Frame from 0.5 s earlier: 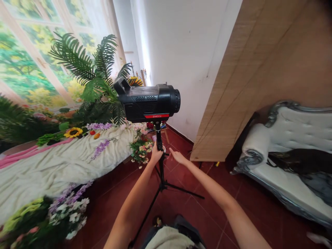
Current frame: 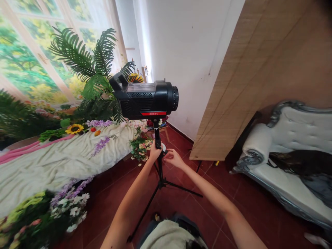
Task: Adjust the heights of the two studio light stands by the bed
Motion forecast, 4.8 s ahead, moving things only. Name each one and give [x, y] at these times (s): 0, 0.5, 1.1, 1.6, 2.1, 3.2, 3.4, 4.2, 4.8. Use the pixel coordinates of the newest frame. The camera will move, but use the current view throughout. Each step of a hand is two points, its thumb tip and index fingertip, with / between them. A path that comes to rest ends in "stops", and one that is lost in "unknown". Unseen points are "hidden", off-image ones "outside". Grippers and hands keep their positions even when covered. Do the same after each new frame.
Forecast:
light stand with black ZHEYU studio light: [158, 137] [156, 137] [156, 122] [156, 120] [156, 121] stops
right hand: [166, 159]/[168, 156] [153, 149]/[156, 139] [149, 130]/[152, 128] [150, 128]/[152, 127] [149, 129]/[152, 125] [168, 150]/[167, 154] [167, 150]/[168, 154] [166, 149]/[168, 155] [165, 152]/[168, 153]

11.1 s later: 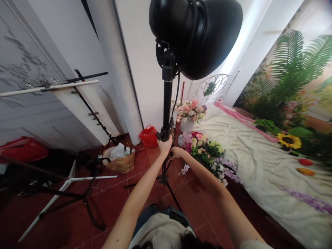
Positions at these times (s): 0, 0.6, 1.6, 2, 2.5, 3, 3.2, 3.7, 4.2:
light stand with black dome lamp: [167, 119] [167, 121] [166, 131] [166, 133] stops
left hand: [170, 134]/[168, 134] [170, 136]/[167, 134] [169, 148]/[166, 144] [170, 150]/[166, 148] [170, 150]/[168, 150] stops
right hand: [171, 156]/[169, 153] [163, 132]/[170, 115] [160, 133]/[162, 136] [160, 140]/[162, 136] [172, 154]/[170, 153] [169, 149]/[171, 155] [170, 156]/[171, 151] [172, 155]/[170, 154] [171, 157]/[172, 155]

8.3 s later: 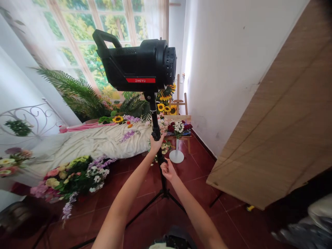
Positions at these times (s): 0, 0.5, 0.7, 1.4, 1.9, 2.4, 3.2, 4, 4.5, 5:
light stand with black ZHEYU studio light: [155, 126] [156, 131] [155, 126] [157, 140] [158, 142] [158, 143] [158, 144] [158, 148] hidden hidden

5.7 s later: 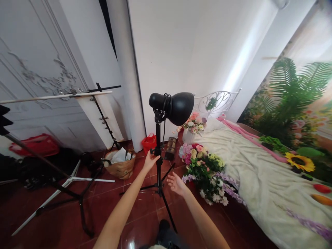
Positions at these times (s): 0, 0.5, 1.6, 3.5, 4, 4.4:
left hand: [159, 156]/[156, 151] [161, 150]/[160, 150] [160, 151]/[159, 151] [161, 149]/[160, 148] [161, 155]/[160, 151] unknown
right hand: [173, 172]/[169, 176] [163, 150]/[164, 158] [164, 159]/[163, 155] [165, 166]/[164, 156] [154, 155]/[159, 145] [153, 147]/[153, 147]

